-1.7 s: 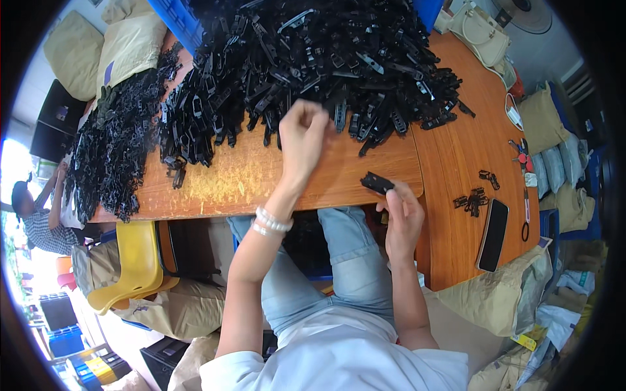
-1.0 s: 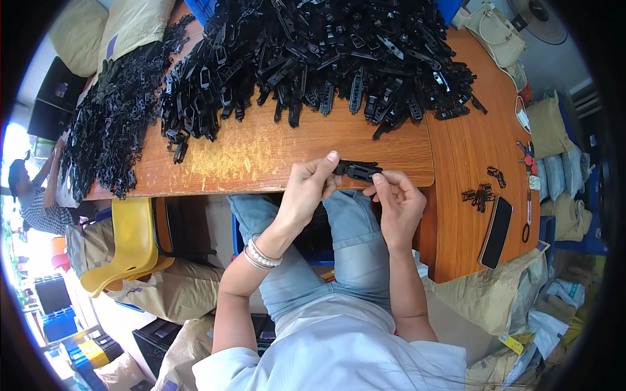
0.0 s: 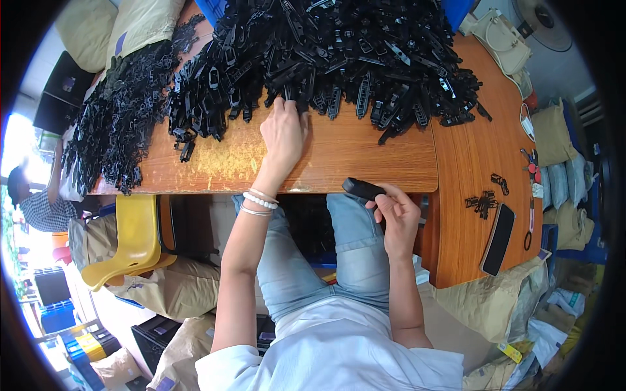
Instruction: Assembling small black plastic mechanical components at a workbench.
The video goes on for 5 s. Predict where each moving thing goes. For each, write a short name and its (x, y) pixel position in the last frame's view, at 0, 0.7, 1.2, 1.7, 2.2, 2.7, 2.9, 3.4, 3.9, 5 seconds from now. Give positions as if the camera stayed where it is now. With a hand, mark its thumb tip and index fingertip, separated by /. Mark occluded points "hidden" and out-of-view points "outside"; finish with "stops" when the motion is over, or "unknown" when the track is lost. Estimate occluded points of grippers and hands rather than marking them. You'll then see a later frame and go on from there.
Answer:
black plastic buckle body: (364, 190) (338, 185) (340, 194) (338, 203) (316, 224) hidden hidden hidden hidden hidden
black plastic lever: (290, 96) (333, 170) (326, 170) (330, 191) hidden hidden hidden hidden hidden hidden
black plastic buckle frame: hidden hidden hidden hidden hidden hidden hidden (335, 172) (341, 207) (338, 214)
small dark metal clip: hidden hidden hidden hidden hidden hidden hidden (401, 194) (369, 203) hidden
left hand: (306, 113)/(299, 110) (311, 184)/(324, 166) (310, 190)/(321, 170) (329, 214)/(329, 185) (282, 158)/(283, 153) (228, 75)/(221, 82) (225, 75)/(216, 81) (342, 186)/(337, 155) (335, 198)/(350, 194) (334, 186)/(348, 205)
right hand: (382, 193)/(378, 182) (352, 187)/(349, 179) (355, 194)/(354, 184) (349, 198)/(350, 178) (335, 223)/(327, 207) (408, 230)/(404, 223) (468, 210)/(468, 203) (411, 201)/(411, 193) (370, 215)/(368, 206) (357, 220)/(352, 213)

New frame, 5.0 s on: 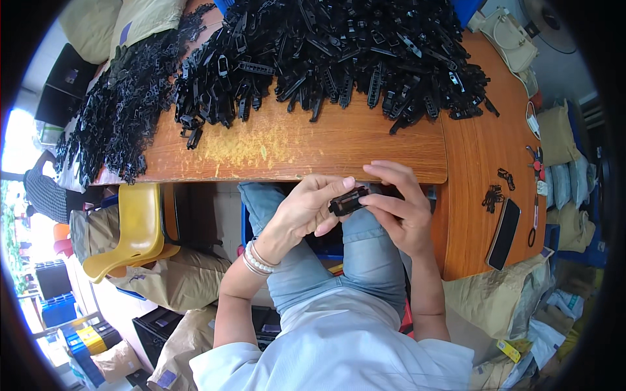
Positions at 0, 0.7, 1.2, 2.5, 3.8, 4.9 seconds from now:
black plastic buckle frame: (349, 202) (358, 199) (379, 181) (356, 176) (357, 184) (328, 218)
black plastic lever: hidden hidden hidden (314, 106) (314, 123) hidden
left hand: (346, 174)/(359, 194) (355, 176)/(364, 192) (318, 91)/(310, 91) (333, 150)/(341, 181) (316, 134)/(312, 126) (294, 160)/(294, 148)
right hand: (368, 209)/(364, 202) (371, 208)/(363, 200) (389, 190)/(384, 179) (370, 179)/(368, 182) (371, 185)/(369, 174) (343, 217)/(337, 204)

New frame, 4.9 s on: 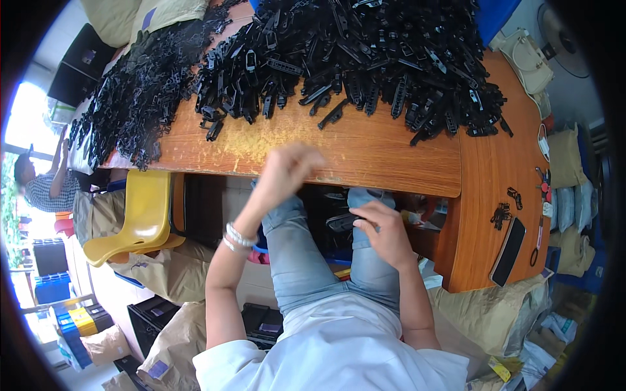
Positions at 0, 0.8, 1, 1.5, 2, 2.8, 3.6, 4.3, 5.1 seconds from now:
black plastic buckle frame: hidden (270, 96) (298, 109) (365, 167) (393, 188) (398, 190) (439, 184) (388, 190) (377, 170)
small dark metal clip: (512, 193) (512, 191) (507, 188) (496, 165) (419, 189) hidden hidden hidden hidden
left hand: (315, 162)/(316, 151) (269, 87)/(269, 76) (293, 112)/(297, 93) (363, 174)/(363, 150) (387, 201)/(391, 164) (389, 202)/(401, 162) (382, 94)/(383, 88) (348, 62)/(353, 48) (361, 173)/(362, 157)
right hand: (358, 222)/(353, 210) (516, 204)/(517, 197) (511, 198)/(514, 185) (493, 174)/(499, 170) (408, 197)/(411, 192) (416, 201)/(417, 197) (440, 197)/(440, 188) (397, 200)/(395, 195) (395, 176)/(389, 172)

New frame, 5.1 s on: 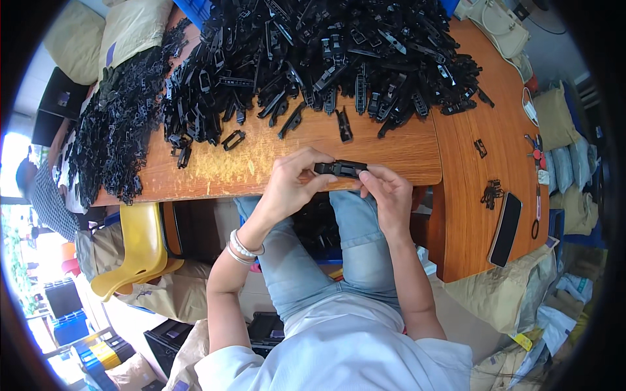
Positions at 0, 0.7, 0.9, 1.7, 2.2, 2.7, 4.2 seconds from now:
black plastic buckle frame: (346, 170) (342, 177) (327, 181) (342, 193) (337, 201) (332, 209) hidden
black forked plastic cover: (327, 168) (339, 170) hidden hidden hidden hidden hidden
black plastic lever: (291, 120) (291, 120) (291, 120) (298, 115) (334, 189) (331, 197) hidden
left hand: (330, 176)/(329, 159) (311, 160)/(332, 172) (329, 168)/(332, 188) (294, 125)/(290, 121) (338, 213)/(334, 189) (334, 215)/(333, 194) (242, 145)/(239, 143)
right hand: (366, 174)/(359, 170) (357, 185)/(355, 184) (343, 197)/(347, 193) (356, 196)/(353, 185) (349, 206)/(350, 193) (342, 215)/(346, 199) (412, 178)/(408, 170)

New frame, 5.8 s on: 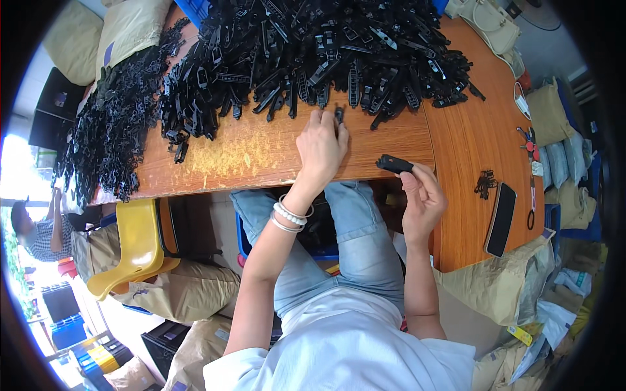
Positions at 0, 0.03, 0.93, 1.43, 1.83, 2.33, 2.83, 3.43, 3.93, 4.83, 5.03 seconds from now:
black plastic buckle frame: (394, 164) (394, 163) (365, 174) (362, 173) (341, 183) (347, 178) (341, 182) (326, 187) (324, 196) hidden hidden
black forked plastic cover: (339, 115) (342, 116) (352, 165) (359, 167) hidden hidden hidden hidden hidden hidden hidden
black plastic lever: hidden hidden hidden hidden hidden hidden (232, 75) (327, 171) hidden hidden hidden
black plastic buckle frame: hidden hidden hidden hidden hidden hidden hidden hidden hidden (226, 119) (246, 134)
left hand: (342, 123)/(333, 124) (342, 125)/(332, 125) (343, 155)/(347, 167) (343, 157)/(353, 180) (357, 189)/(351, 186) (280, 111)/(279, 109) (231, 85)/(228, 80) (326, 199)/(328, 167) (322, 206)/(323, 190) (224, 123)/(221, 129) (242, 135)/(239, 137)
right hand: (401, 173)/(402, 166) (400, 172)/(400, 163) (376, 176)/(375, 174) (374, 175)/(376, 175) (351, 194)/(361, 173) (361, 186)/(360, 173) (356, 189)/(355, 176) (342, 190)/(345, 167) (339, 199)/(336, 181) (465, 162)/(466, 157) (493, 192)/(495, 166)

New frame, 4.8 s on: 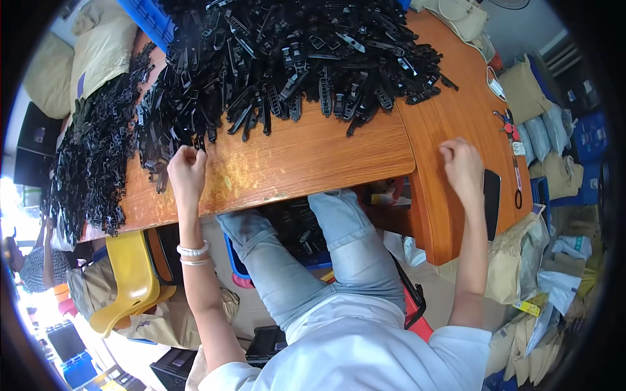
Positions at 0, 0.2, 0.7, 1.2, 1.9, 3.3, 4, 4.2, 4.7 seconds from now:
black plastic buckle frame: (200, 145) (221, 157) (247, 161) (313, 185) (329, 217) (358, 180) (354, 181) (346, 182) (355, 176)
small dark metal clip: hidden hidden (439, 155) (397, 163) hidden hidden hidden hidden hidden
left hand: (198, 149)/(196, 155) (217, 159)/(214, 161) (251, 166)/(245, 147) (317, 196)/(314, 170) (315, 204)/(345, 195) (316, 52)/(314, 51) (312, 57)/(306, 49) (315, 52)/(312, 42) (323, 67)/(319, 57)
right hand: (443, 154)/(444, 149) (476, 178)/(474, 153) (453, 150)/(454, 140) (385, 169)/(390, 164) (339, 226)/(329, 229) (368, 189)/(367, 180) (363, 189)/(360, 181) (356, 188)/(353, 180) (366, 185)/(363, 177)

